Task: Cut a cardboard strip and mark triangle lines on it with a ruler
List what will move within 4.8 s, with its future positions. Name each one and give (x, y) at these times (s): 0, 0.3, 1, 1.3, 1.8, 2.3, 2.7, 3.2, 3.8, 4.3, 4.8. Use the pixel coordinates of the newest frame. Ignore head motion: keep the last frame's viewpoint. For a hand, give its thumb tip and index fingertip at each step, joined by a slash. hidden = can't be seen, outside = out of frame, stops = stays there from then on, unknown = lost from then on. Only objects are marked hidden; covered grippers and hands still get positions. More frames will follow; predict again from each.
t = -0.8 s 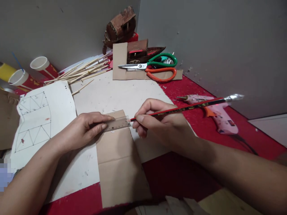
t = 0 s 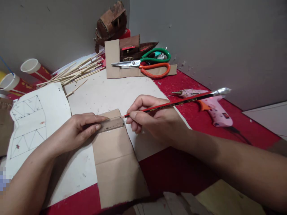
red and black pencil: (175, 104) (170, 111) (163, 116) (169, 113) (158, 121) (153, 127) (150, 129) (149, 127) (149, 125) (149, 124) (151, 117)
right hand: (128, 115)/(132, 117) (127, 122)/(130, 126) (126, 125)/(128, 128) (129, 123)/(129, 124) (124, 130)/(124, 132) (123, 131)/(122, 135) (122, 132)/(121, 136) (122, 131)/(122, 136) (122, 131)/(122, 136) (121, 131)/(122, 135) (121, 129)/(124, 130)

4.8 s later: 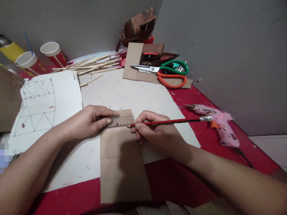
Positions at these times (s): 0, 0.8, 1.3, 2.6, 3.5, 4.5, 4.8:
red and black pencil: (170, 122) (179, 123) (179, 127) (177, 135) (177, 141) (171, 135) (172, 136)
clear plastic ruler: (118, 121) (99, 124) (100, 124) (96, 126) (93, 127) stops
left hand: (113, 120)/(119, 117) (93, 124)/(97, 121) (96, 125)/(100, 120) (90, 127)/(95, 121) (88, 129)/(93, 123) stops
right hand: (134, 127)/(137, 129) (138, 122)/(137, 124) (136, 123)/(135, 126) (140, 116)/(131, 115) (138, 119)/(132, 119) stops

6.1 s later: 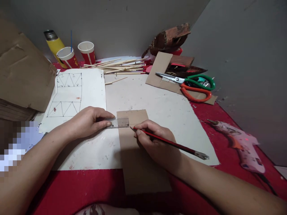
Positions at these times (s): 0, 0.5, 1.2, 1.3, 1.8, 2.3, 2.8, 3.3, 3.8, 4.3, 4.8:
red and black pencil: (167, 142) (163, 142) (164, 141) (163, 140) (163, 138) (163, 139) (162, 139) (163, 138) (199, 146) (189, 174) (215, 135)
clear plastic ruler: (115, 124) (115, 123) (115, 123) (115, 123) (115, 123) (114, 122) (114, 122) (114, 122) (113, 120) (111, 119) (129, 112)
left hand: (111, 123)/(114, 120) (111, 123)/(115, 120) (111, 123)/(115, 120) (111, 123)/(115, 120) (111, 124)/(115, 120) (111, 122)/(114, 119) (112, 122)/(113, 118) (111, 122)/(113, 118) (108, 122)/(112, 119) (109, 122)/(112, 121) (129, 115)/(127, 112)
right hand: (139, 130)/(134, 131) (138, 131)/(132, 131) (138, 130)/(132, 131) (138, 130)/(132, 131) (138, 131)/(133, 132) (137, 131)/(133, 132) (137, 130)/(133, 131) (137, 131)/(132, 132) (165, 124)/(151, 122) (169, 153)/(154, 139) (185, 114)/(175, 105)

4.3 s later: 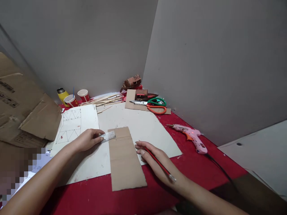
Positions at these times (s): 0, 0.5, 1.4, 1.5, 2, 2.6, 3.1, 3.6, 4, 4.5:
red and black pencil: (155, 160) (157, 132) (159, 122) (158, 122) (153, 123) (170, 114) (181, 166) (216, 161) (153, 135) (141, 157)
clear plastic ruler: (106, 137) (115, 128) (116, 141) (108, 150) (122, 143) (157, 137) (169, 192) (185, 171) (142, 151) (129, 153)
rectangular cardboard strip: (124, 155) (124, 155) (124, 155) (124, 155) (124, 155) (124, 155) (127, 154) (137, 149) (138, 153) (138, 153)
left hand: (104, 139)/(107, 138) (114, 129)/(115, 129) (120, 126)/(116, 125) (118, 132)/(115, 129) (128, 129)/(124, 121) (115, 124)/(115, 118) (111, 138)/(111, 133) (109, 147)/(106, 148) (120, 127)/(119, 125) (116, 133)/(115, 135)
right hand: (140, 148)/(134, 144) (140, 123)/(137, 120) (138, 116)/(136, 118) (138, 115)/(136, 118) (135, 119)/(135, 121) (147, 113)/(151, 116) (157, 168)/(160, 178) (172, 146)/(174, 153) (125, 135)/(127, 139) (135, 162)/(125, 149)

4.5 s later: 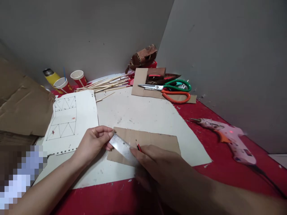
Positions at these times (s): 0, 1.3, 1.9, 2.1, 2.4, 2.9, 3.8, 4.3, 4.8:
red and black pencil: (150, 164) (152, 162) (161, 167) (186, 168) (190, 165) (174, 165) (152, 166) (156, 151) (163, 159)
clear plastic ruler: (135, 159) (137, 150) (139, 152) (140, 152) (141, 150) (138, 154) (136, 150) (138, 150) (141, 157)
rectangular cardboard strip: (144, 146) (144, 146) (144, 146) (144, 146) (144, 146) (144, 146) (144, 146) (145, 153) (148, 162)
left hand: (117, 132)/(116, 133) (117, 140)/(120, 129) (116, 133)/(113, 125) (116, 135)/(115, 128) (118, 130)/(119, 131) (117, 130)/(115, 132) (122, 151)/(123, 135) (124, 155)/(124, 136) (130, 167)/(128, 144)
right hand: (143, 170)/(128, 151) (147, 155)/(136, 145) (145, 155)/(142, 156) (147, 155)/(157, 166) (148, 150)/(160, 162) unknown

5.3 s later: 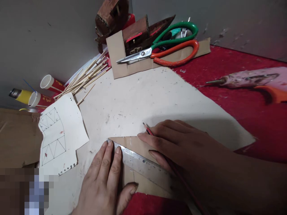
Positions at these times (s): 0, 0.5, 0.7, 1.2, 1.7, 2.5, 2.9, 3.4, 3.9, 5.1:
red and black pencil: (170, 164) (170, 165) (169, 164) (169, 164) (169, 164) (168, 164) (168, 164) (168, 163) (168, 163) (173, 173)
left hand: (129, 180)/(121, 150) (135, 192)/(132, 157) (134, 192)/(131, 157) (135, 191)/(130, 157) (134, 193)/(130, 158) (137, 196)/(129, 157) (137, 194)/(129, 157) (137, 194)/(129, 157) (137, 194)/(129, 157) (135, 191)/(130, 157)

